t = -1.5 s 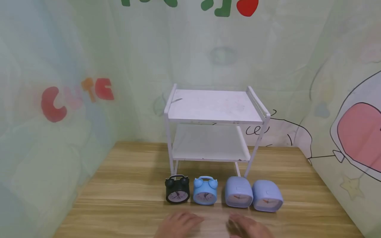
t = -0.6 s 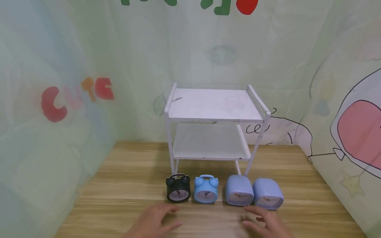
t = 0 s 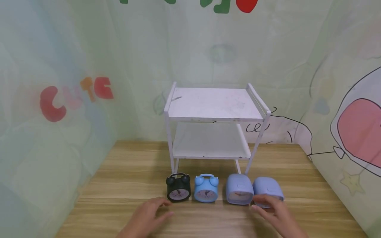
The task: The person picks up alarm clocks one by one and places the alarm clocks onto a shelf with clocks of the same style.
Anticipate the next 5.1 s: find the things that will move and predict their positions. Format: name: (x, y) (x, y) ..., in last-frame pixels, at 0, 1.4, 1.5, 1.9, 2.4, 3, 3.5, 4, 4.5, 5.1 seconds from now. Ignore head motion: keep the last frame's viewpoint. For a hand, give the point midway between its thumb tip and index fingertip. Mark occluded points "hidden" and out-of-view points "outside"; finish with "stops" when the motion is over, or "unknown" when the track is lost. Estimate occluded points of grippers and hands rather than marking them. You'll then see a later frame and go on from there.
black twin-bell alarm clock: (179, 188) (179, 188) (179, 188) (179, 188) (179, 188) (178, 187) (176, 187) (177, 184) (183, 179) (188, 165)
left hand: (167, 207) (162, 181) (162, 182) (165, 183) (166, 184) (165, 183) (163, 182) (164, 179) (168, 171) (173, 157)
right hand: (244, 200) (256, 133) (254, 131) (249, 132) (250, 134) stops

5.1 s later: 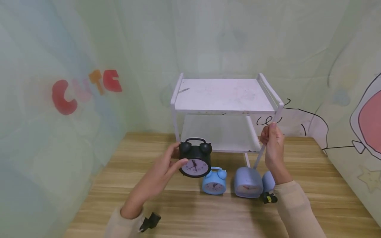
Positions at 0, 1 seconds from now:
black twin-bell alarm clock: (195, 159) (203, 119)
left hand: (180, 151) (185, 109)

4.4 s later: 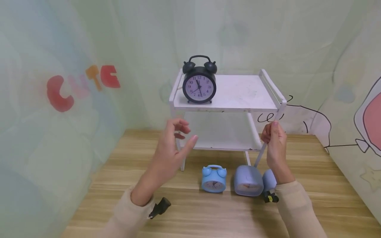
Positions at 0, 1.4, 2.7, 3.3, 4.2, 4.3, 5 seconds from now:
blue twin-bell alarm clock: (214, 180) (214, 179) (214, 179) (214, 179) (219, 176) (219, 176) (220, 171)
left hand: (186, 130) (201, 173) (200, 174) (200, 174) (204, 171) (204, 170) (204, 166)

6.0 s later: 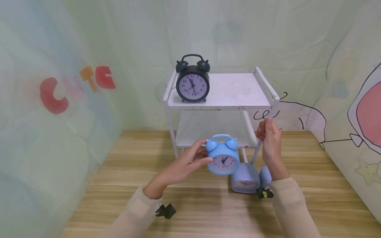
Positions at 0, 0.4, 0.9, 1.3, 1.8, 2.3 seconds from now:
blue twin-bell alarm clock: (223, 157) (228, 148) (233, 141) (238, 131) (242, 120) (246, 108)
left hand: (205, 151) (210, 142) (213, 134) (218, 123) (220, 111) (224, 98)

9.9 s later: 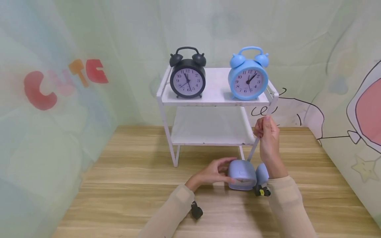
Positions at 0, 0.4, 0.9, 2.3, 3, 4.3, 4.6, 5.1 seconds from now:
lavender square alarm clock: (242, 175) (242, 174) (240, 174) (234, 171) (233, 170) (234, 160) (234, 156) (234, 150)
left hand: (227, 168) (228, 168) (227, 167) (219, 163) (217, 161) (218, 150) (218, 147) (217, 141)

